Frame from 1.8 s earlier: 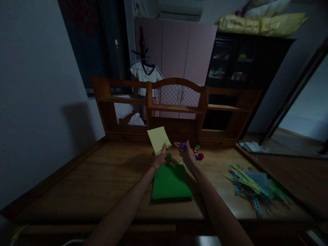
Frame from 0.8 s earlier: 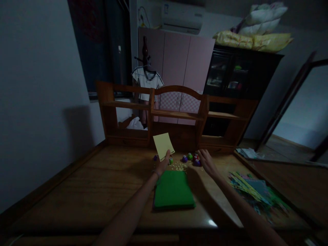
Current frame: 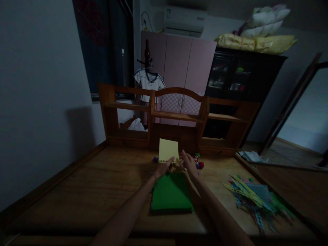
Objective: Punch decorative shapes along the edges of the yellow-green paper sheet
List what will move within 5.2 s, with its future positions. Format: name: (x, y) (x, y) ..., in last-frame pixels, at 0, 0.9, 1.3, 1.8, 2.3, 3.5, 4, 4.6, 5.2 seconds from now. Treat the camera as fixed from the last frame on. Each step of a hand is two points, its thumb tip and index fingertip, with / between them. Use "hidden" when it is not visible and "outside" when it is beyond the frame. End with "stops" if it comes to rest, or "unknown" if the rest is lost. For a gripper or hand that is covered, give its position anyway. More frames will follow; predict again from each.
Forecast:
yellow-green paper sheet: (169, 151) (170, 144) (175, 145) (172, 145) (168, 143) (173, 145) (175, 147) stops
red craft punch: (201, 165) (203, 165) (203, 165) (201, 155) (178, 160) (182, 160) (180, 162) stops
purple craft punch: (183, 163) (197, 173) (197, 173) (197, 173) (197, 173) hidden hidden hidden hidden
left hand: (174, 157)/(175, 161) (171, 154)/(170, 164) (174, 155)/(173, 161) (173, 155)/(172, 163) (169, 152)/(170, 162) (172, 155)/(171, 163) (174, 157)/(172, 165) stops
right hand: (185, 153)/(181, 154) (204, 161)/(207, 166) (201, 162)/(203, 164) (199, 154)/(199, 152) (175, 164)/(175, 159) (182, 158)/(181, 160) (181, 160)/(179, 163) stops

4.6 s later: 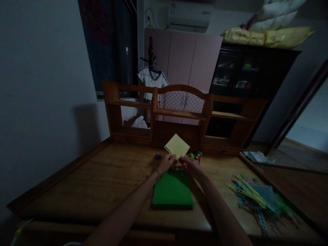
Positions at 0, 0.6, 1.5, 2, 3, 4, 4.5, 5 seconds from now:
right hand: (182, 157)/(181, 160) (182, 158)/(182, 161) (181, 159)/(183, 163) (180, 159)/(183, 163) (179, 160)/(178, 161) (178, 164)/(178, 164) (177, 163)/(176, 164) (179, 161)/(180, 155)

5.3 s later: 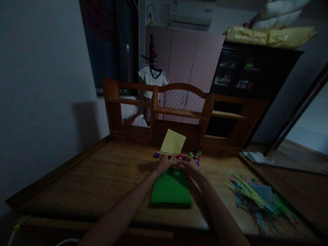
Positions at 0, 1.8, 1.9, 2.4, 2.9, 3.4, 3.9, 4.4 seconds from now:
yellow-green paper sheet: (173, 142) (172, 143) (170, 145) (170, 150) (171, 151) (171, 151) (170, 152) hidden
red craft punch: (180, 159) (188, 159) stops
left hand: (177, 154)/(178, 155) (178, 156)/(178, 157) (179, 158)/(178, 156) (179, 158)/(178, 157) (176, 158)/(178, 161) (176, 160)/(177, 159) (177, 161)/(177, 160) unknown

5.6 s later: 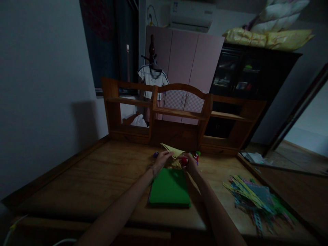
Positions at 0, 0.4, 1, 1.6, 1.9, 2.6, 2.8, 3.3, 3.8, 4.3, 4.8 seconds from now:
red craft punch: (184, 161) (180, 156) (179, 158) (179, 159) (178, 159) (179, 160) (179, 161) (179, 161) stops
left hand: (174, 153)/(175, 154) (173, 151)/(173, 154) (172, 151)/(172, 155) (172, 152)/(172, 157) (175, 153)/(173, 157) (176, 154)/(176, 158) (176, 154)/(175, 159) (176, 155)/(174, 160) (177, 156)/(178, 158) (176, 154)/(178, 156) (180, 158)/(182, 161)

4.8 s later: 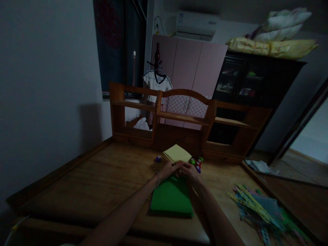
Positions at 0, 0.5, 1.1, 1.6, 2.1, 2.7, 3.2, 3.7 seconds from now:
yellow-green paper sheet: (177, 154) (174, 152) (170, 152) (170, 153) (172, 152) (173, 155) stops
red craft punch: (180, 169) (180, 167) (183, 163) (186, 162) (181, 164) (179, 165) stops
left hand: (182, 163)/(184, 166) (175, 156)/(179, 160) (171, 153)/(176, 163) (172, 153)/(176, 164) (174, 155)/(175, 161) (176, 157)/(177, 161) (178, 158)/(178, 164) (177, 158)/(179, 163)
right hand: (179, 165)/(179, 168) (178, 166)/(177, 167) (187, 156)/(184, 160) (189, 155)/(184, 159) (182, 160)/(180, 163) (180, 161)/(178, 165) (180, 163)/(180, 166) (180, 163)/(180, 167)

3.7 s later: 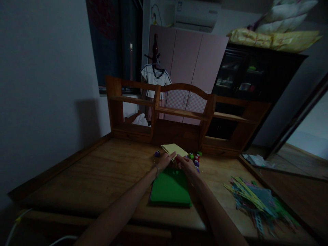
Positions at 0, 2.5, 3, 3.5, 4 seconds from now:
yellow-green paper sheet: (175, 150) (167, 146) (165, 147) (168, 144) (167, 145)
red craft punch: (178, 161) hidden (185, 158) (190, 154) (195, 149)

